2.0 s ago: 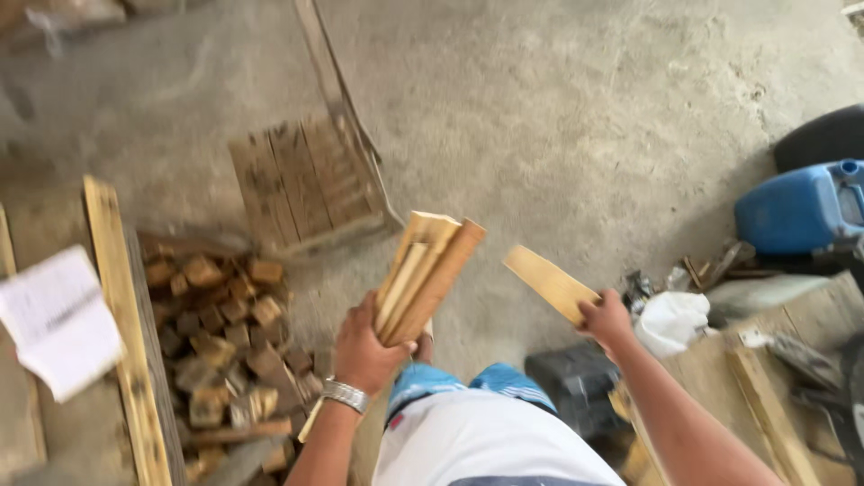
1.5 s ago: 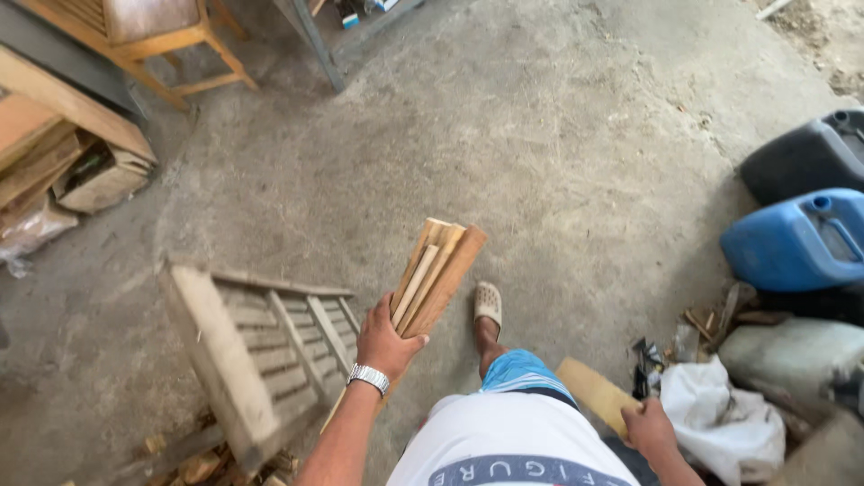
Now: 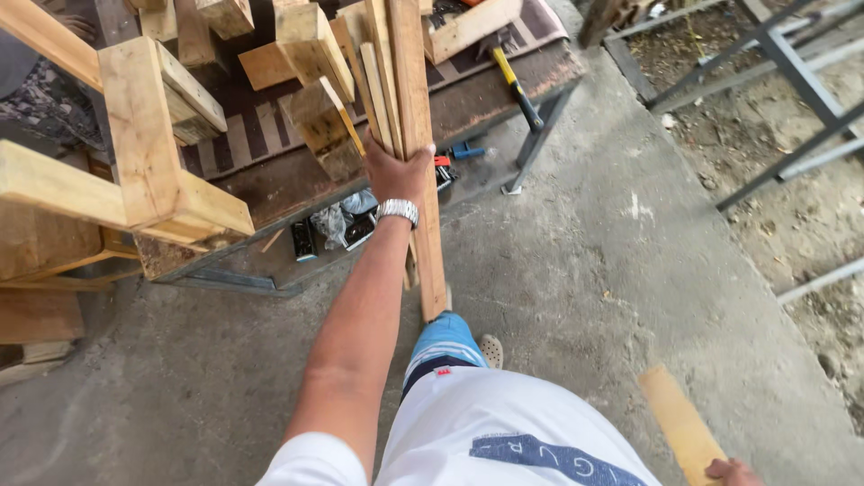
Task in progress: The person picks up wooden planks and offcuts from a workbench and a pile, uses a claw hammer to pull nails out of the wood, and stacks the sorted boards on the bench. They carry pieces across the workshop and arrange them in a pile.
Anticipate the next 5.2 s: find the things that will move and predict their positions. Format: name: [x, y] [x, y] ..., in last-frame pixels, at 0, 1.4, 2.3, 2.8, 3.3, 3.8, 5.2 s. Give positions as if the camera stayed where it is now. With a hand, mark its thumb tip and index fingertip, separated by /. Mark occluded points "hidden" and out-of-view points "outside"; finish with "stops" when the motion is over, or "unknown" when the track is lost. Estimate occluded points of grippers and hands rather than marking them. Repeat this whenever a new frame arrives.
bundle of wooden slats: [401, 115] [363, 42] stops
yellow wooden plank: [682, 425] [287, 70] [184, 149] [165, 147] [154, 145] [163, 151] [402, 82]
left hand: [431, 143]/[363, 122] [281, 175]/[261, 169] [240, 225]/[177, 241] [215, 230]/[155, 249] [209, 231]/[153, 260] [222, 242]/[172, 261] [405, 122]/[366, 131]
right hand: [702, 453]/[711, 456] [362, 117]/[344, 110] [202, 112]/[181, 62] [191, 148]/[166, 99] [212, 169]/[161, 126] [218, 181]/[194, 132] [433, 113]/[422, 79]

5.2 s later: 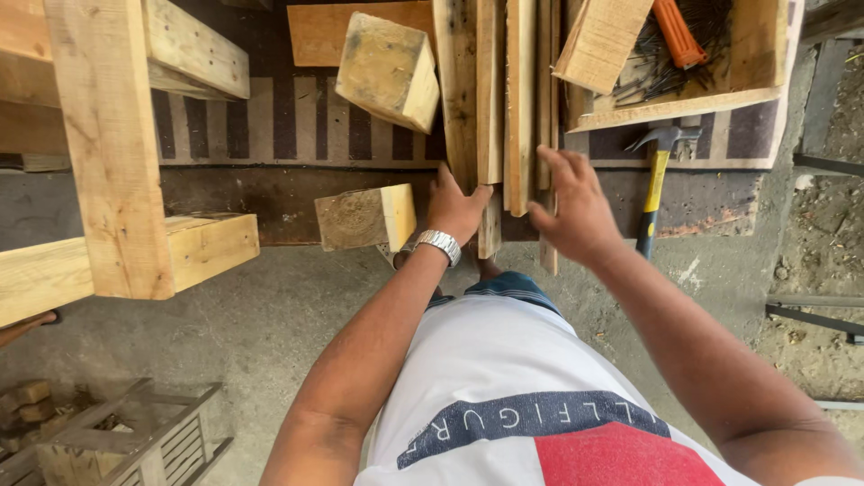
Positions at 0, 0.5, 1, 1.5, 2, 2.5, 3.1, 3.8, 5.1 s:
bundle of wooden slats: [489, 108] [489, 108] [475, 120] [471, 128] [478, 127] [472, 103] [487, 137] stops
yellow wooden plank: [521, 105] [521, 105] [521, 105] [555, 113] [533, 99] stops
pale plank with a knot: hidden hidden hidden [504, 124] [504, 124] [503, 73] [546, 93] [377, 150] [436, 156]
left hand: [492, 185]/[439, 156] [497, 187]/[460, 139] [485, 176]/[469, 162] [465, 184]/[442, 168] [485, 195]/[459, 180] [497, 225]/[470, 186] [330, 257]/[322, 237] [376, 192]/[344, 145] [371, 246]/[358, 163]
right hand: [534, 204]/[547, 143] [540, 213]/[553, 144] [517, 215]/[542, 146] [574, 185]/[588, 124] [518, 227]/[504, 175] [501, 217]/[512, 184] [578, 183]/[580, 193] [386, 263]/[387, 241] [435, 165]/[465, 115]

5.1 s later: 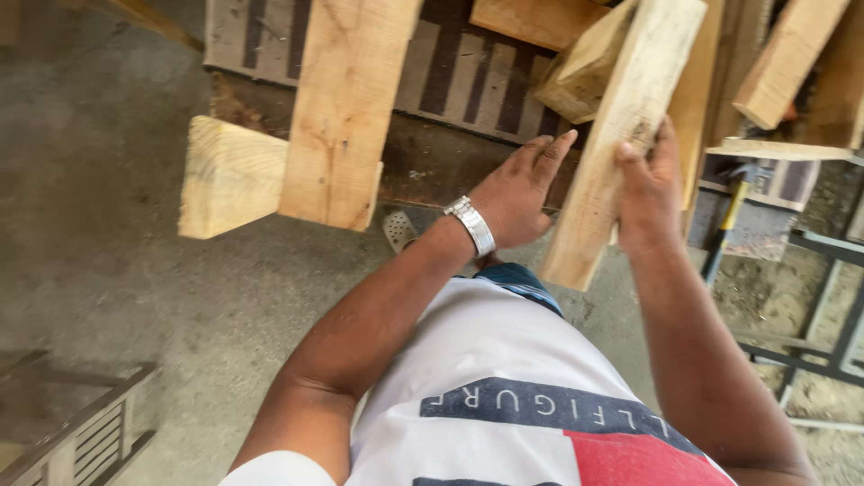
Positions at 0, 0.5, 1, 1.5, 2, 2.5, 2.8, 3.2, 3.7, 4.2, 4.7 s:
pale plank with a knot: [625, 142] [620, 139] [616, 130] [476, 136] [464, 124] [459, 132] [427, 141] [419, 123] [414, 132] [418, 124] [458, 110]
short wooden block with a thin side board: [545, 188] [545, 188] [528, 190] [430, 178] [406, 186] [384, 190] [428, 216] [428, 216] [428, 216] [428, 216] [416, 216]
left hand: [542, 214]/[573, 132] [511, 175]/[524, 115] [502, 210]/[523, 155] [457, 215]/[409, 141] [433, 220]/[388, 180] [428, 236]/[376, 201] [366, 254]/[372, 239] [392, 233]/[403, 242] [396, 239]/[407, 247] [400, 238]/[412, 245] [433, 252]/[405, 235]
right hand: [621, 150]/[654, 112] [626, 133]/[618, 117] [634, 116]/[623, 101] [492, 99]/[476, 87] [475, 95]/[460, 80] [481, 116]/[463, 97] [458, 105]/[446, 85] [448, 58]/[432, 34] [442, 64]/[427, 43] [433, 64]/[426, 40] [479, 37]/[471, 14]

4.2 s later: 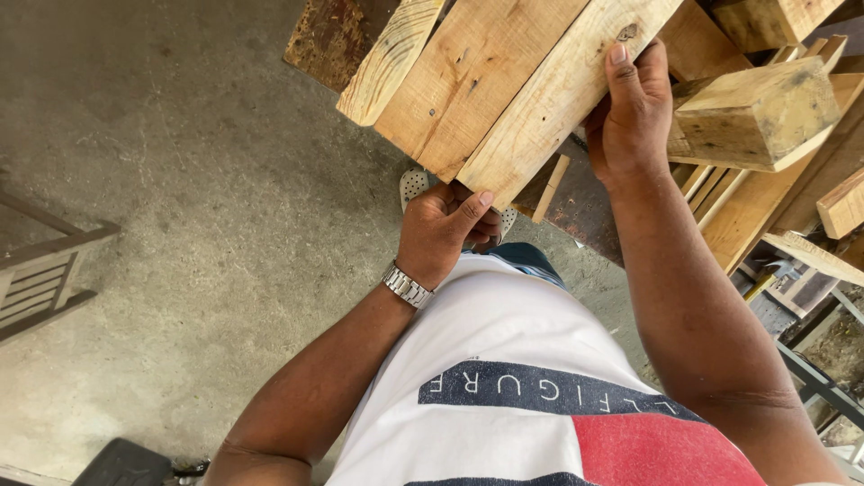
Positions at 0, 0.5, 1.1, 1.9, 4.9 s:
pale plank with a knot: [567, 88] [602, 90] [818, 221] [858, 246] [526, 16]
short wooden block with a thin side board: [543, 186] [515, 180] [490, 174] [659, 228] [680, 231]
left hand: [485, 194]/[485, 206] [507, 221]/[475, 193] [502, 222]/[423, 171] [615, 262]/[611, 197] [429, 183]/[423, 200]
right hand: [618, 31]/[611, 3] [672, 25]/outside outside outside outside

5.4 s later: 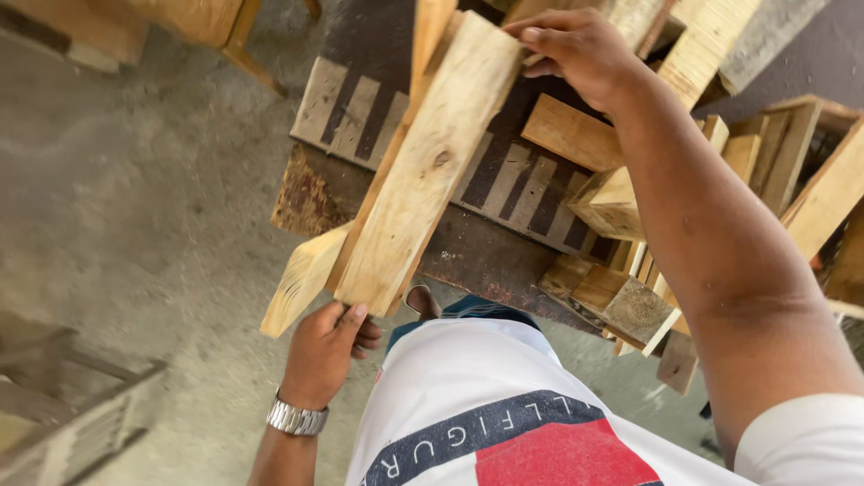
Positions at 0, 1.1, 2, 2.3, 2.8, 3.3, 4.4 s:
pale plank with a knot: [427, 162] [430, 155] [521, 215] [543, 217] [533, 207] [555, 207] [568, 191]
left hand: [361, 305]/[368, 323] [407, 290]/[388, 275] [467, 277]/[486, 196] [503, 261]/[540, 186] [484, 244]/[543, 175] [594, 249]/[628, 170] [598, 250]/[656, 187]
right hand: [517, 23]/[498, 23] [590, 63]/[596, 57] [638, 220]/[683, 156] [634, 251]/[678, 161] [598, 248]/[650, 168] [612, 254]/[667, 176] [624, 264]/[663, 180]

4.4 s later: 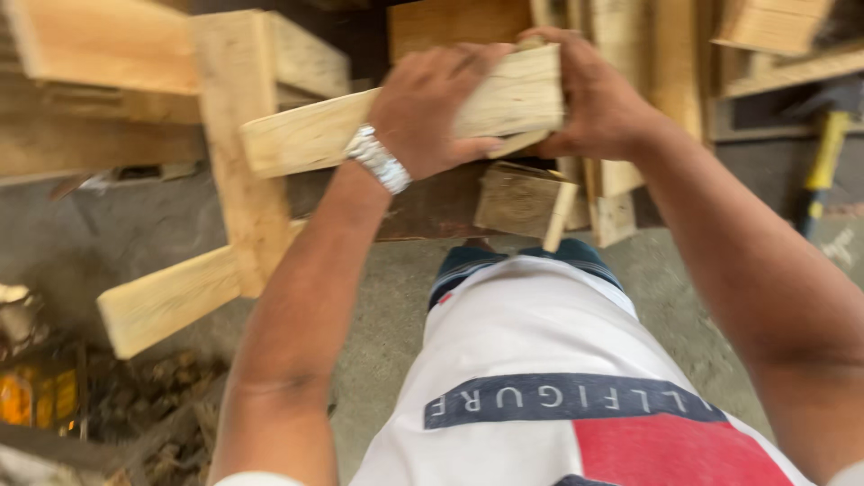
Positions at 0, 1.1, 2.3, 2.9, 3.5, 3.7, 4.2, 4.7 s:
pale plank with a knot: [402, 115] [421, 151] stops
left hand: [490, 153]/[498, 48] [505, 157]/[469, 64] [514, 156]/[474, 65] [510, 159]/[471, 66] [507, 166]/[470, 60] [509, 171]/[470, 58] [523, 141]/[477, 47] [516, 134]/[482, 51]
right hand: [527, 155]/[517, 29] [524, 153]/[503, 37] [531, 100]/[510, 34] [520, 89]/[505, 40] [520, 88]/[507, 35] [520, 86]/[504, 34] stops

